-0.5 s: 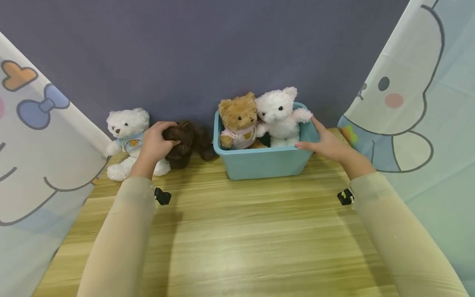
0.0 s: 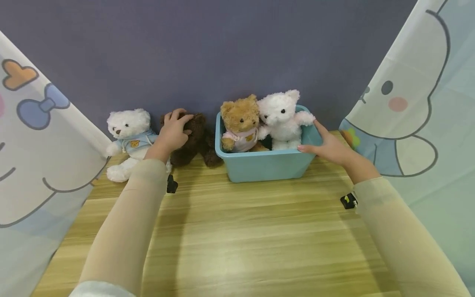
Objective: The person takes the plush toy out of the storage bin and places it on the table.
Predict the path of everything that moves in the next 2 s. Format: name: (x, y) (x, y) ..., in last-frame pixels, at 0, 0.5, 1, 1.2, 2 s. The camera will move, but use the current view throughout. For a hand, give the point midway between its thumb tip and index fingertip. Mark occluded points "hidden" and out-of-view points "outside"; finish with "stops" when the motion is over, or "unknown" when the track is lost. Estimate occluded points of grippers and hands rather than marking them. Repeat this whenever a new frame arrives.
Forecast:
dark brown teddy bear: (190, 140) (195, 133) (194, 136) (191, 130) (191, 130)
left hand: (185, 121) (196, 113) (202, 107) (216, 95) (242, 94)

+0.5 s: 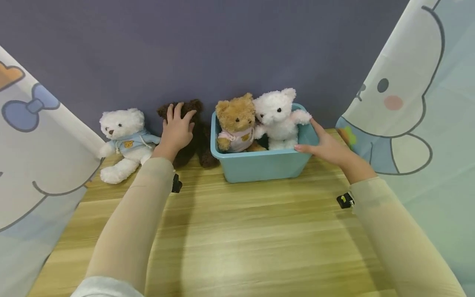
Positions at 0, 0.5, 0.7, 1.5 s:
left hand: (191, 112) (197, 106) (211, 94) (238, 93)

